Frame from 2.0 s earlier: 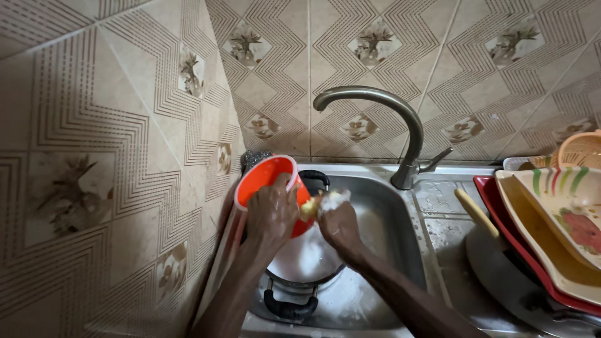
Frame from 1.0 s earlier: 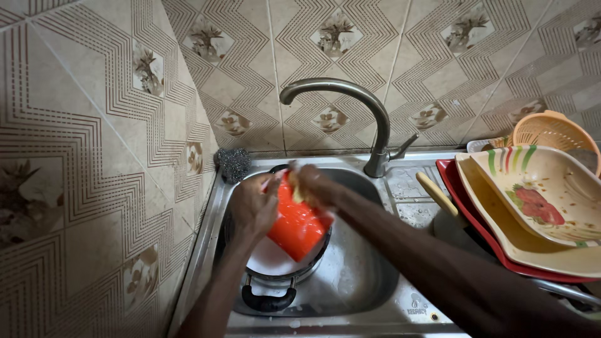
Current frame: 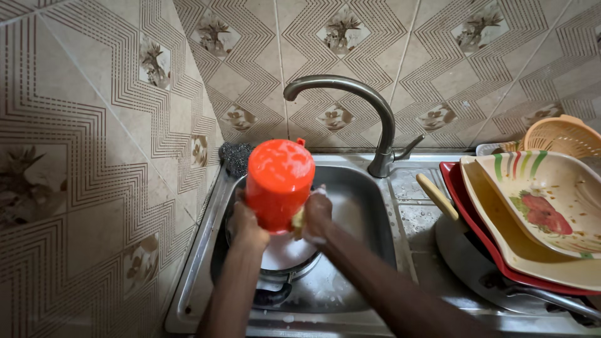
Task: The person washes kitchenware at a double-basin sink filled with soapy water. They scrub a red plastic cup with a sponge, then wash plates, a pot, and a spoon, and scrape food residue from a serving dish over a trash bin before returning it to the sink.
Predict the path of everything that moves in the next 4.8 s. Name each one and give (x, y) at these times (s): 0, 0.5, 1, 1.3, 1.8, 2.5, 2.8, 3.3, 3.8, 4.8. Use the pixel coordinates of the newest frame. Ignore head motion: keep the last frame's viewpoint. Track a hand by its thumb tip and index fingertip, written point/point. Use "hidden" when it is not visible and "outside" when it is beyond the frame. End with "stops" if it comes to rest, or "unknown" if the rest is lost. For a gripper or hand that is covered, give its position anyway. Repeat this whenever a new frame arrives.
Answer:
red plastic cup with handle: (279, 184) (275, 197) (269, 204) (284, 215) (271, 197) (294, 217) (311, 203) (281, 195) (267, 184) (285, 188)
yellow sponge: (300, 222) (304, 231) (289, 247) hidden hidden hidden (312, 179) (297, 201) (309, 185) hidden
left hand: (241, 192)/(256, 189) (252, 198)/(260, 190) (235, 201)/(250, 188) (231, 188)/(244, 200) (256, 169)/(248, 189) (282, 169)/(277, 181) (260, 174)/(276, 189) (252, 211)/(270, 205) (242, 197)/(258, 186) (232, 192)/(254, 196)
right hand: (302, 192)/(305, 189) (307, 198)/(302, 201) (295, 212)/(286, 218) (289, 196)/(280, 206) (278, 260)/(284, 264) (287, 160)/(280, 158) (283, 197)/(284, 180) (281, 229)/(299, 213) (290, 195)/(290, 193) (315, 175)/(309, 182)

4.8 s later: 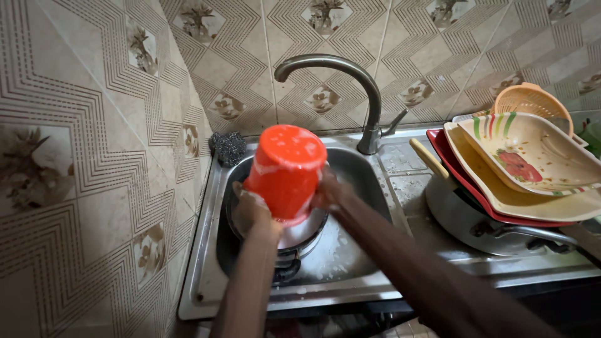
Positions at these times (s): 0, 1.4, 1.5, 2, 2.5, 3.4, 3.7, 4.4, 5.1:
red plastic cup with handle: (285, 174) (284, 187) (284, 188) (297, 199) (273, 195) (295, 209) (284, 213) (268, 177) (263, 175)
yellow sponge: hidden (317, 155) (315, 156) (341, 162) (323, 155) (311, 161) (299, 164) hidden hidden
left hand: (235, 183)/(256, 186) (237, 171)/(252, 185) (239, 183)/(263, 194) (254, 197)/(278, 189) (263, 200)/(280, 197) (264, 159)/(252, 196) (285, 160)/(266, 189) (255, 160)/(247, 176) (290, 163)/(280, 173)
right hand: (313, 157)/(307, 166) (330, 146)/(335, 147) (328, 149)/(321, 145) (338, 153)/(320, 158) (308, 143)/(308, 164) (296, 165)/(301, 170) (295, 171)/(291, 164) (283, 239)/(292, 243) (291, 171)/(293, 174)

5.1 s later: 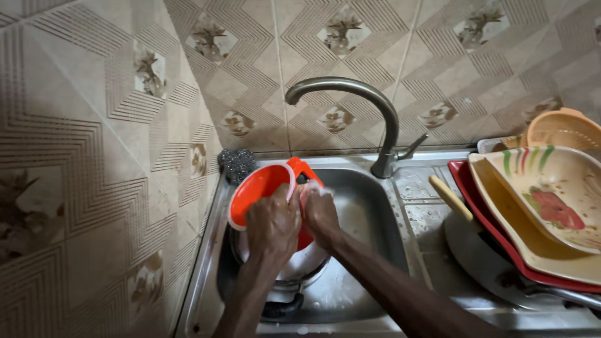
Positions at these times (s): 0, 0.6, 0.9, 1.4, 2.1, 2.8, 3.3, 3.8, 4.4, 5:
red plastic cup with handle: (270, 202) (279, 220) (268, 230) (255, 189) (266, 206) (259, 211) (292, 200) (311, 213) (318, 217) (328, 225)
yellow sponge: hidden (313, 224) (323, 225) (303, 214) hidden hidden hidden hidden hidden hidden
left hand: (299, 192)/(289, 200) (271, 182)/(262, 185) (271, 174)/(270, 183) (296, 179)/(279, 198) (275, 210)/(265, 191) (279, 232)/(285, 208) (272, 195)/(271, 177) (286, 200)/(283, 180) (293, 198)/(287, 192) (312, 197)/(308, 182)
right hand: (300, 197)/(303, 199) (304, 216)/(294, 209) (310, 209)/(295, 199) (290, 212)/(294, 208) (311, 262)/(305, 245) (305, 269)/(300, 259) (294, 235)/(289, 229) (299, 215)/(299, 213) (290, 234)/(292, 220) (310, 227)/(318, 220)

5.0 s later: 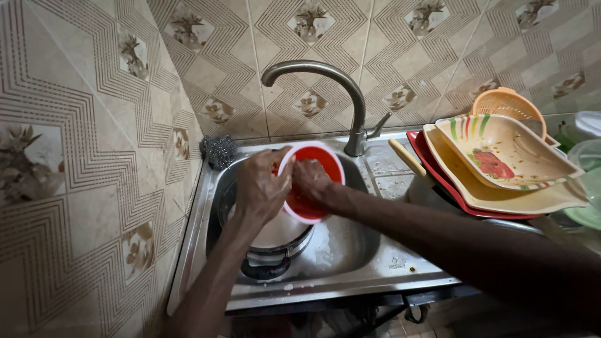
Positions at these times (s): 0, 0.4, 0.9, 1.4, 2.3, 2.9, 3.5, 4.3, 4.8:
red plastic cup with handle: (309, 182) (306, 173) (289, 179) (293, 164) (246, 172) (233, 173) (233, 165) (284, 168) (272, 165)
yellow sponge: hidden hidden hidden hidden (284, 204) (276, 199) (268, 194) hidden hidden
left hand: (293, 157)/(289, 145) (287, 155)/(284, 151) (284, 154)/(275, 148) (269, 156)/(266, 155) (240, 168)/(243, 143) (233, 172)/(233, 145) (230, 163)/(234, 140) (253, 152)/(251, 156) (245, 130)/(250, 158)
right hand: (294, 194)/(301, 187) (288, 205)/(292, 206) (282, 224)/(275, 202) (270, 209)/(269, 201) (285, 212)/(278, 206) (271, 227)/(270, 222) (273, 186)/(271, 186) (262, 176)/(259, 164) (262, 179)/(261, 177)

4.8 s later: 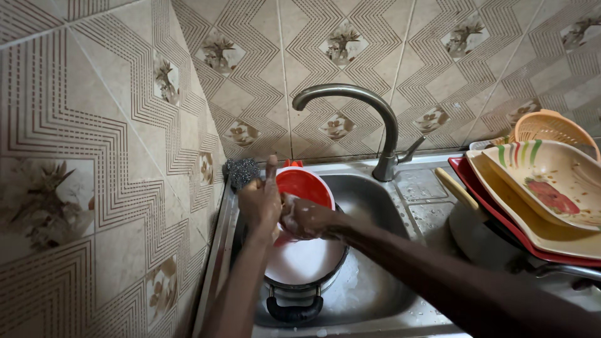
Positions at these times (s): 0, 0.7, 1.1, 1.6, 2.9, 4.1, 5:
red plastic cup with handle: (300, 199) (307, 198) (292, 191) (306, 201) (301, 185) (314, 195) (331, 191)
left hand: (273, 164)/(278, 193) (278, 162)/(276, 199) (276, 167)/(272, 175) (300, 172)/(277, 188) (284, 162)/(277, 163) (305, 180)/(288, 184) (317, 175)/(303, 182)
right hand: (286, 212)/(284, 209) (285, 198)/(283, 205) (275, 214)/(279, 213) (288, 203)/(287, 198) (294, 220)/(297, 210) (299, 244)/(299, 212) (307, 212)/(309, 205)

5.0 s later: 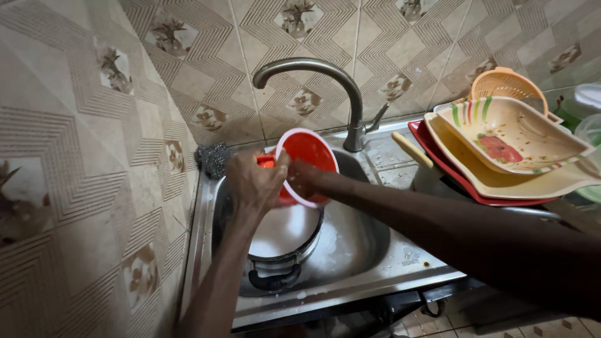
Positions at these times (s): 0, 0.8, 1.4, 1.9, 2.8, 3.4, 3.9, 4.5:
red plastic cup with handle: (300, 169) (301, 174) (248, 176) (279, 181) (463, 53) (441, 108) (451, 106) (451, 106)
yellow sponge: hidden hidden (295, 228) (317, 225) hidden hidden hidden hidden
left hand: (284, 154)/(273, 162) (292, 162)/(284, 162) (273, 203)/(261, 199) (283, 179)/(263, 178) (445, 29)/(427, 45) (419, 94)/(409, 92) (470, 101)/(451, 103) (473, 126)/(452, 122)
right hand: (283, 193)/(286, 185) (278, 201)/(283, 197) (294, 222)/(300, 215) (314, 173)/(312, 162) (498, 50)/(499, 57) (466, 98)/(478, 104) (507, 98)/(509, 89) (590, 149)/(583, 135)

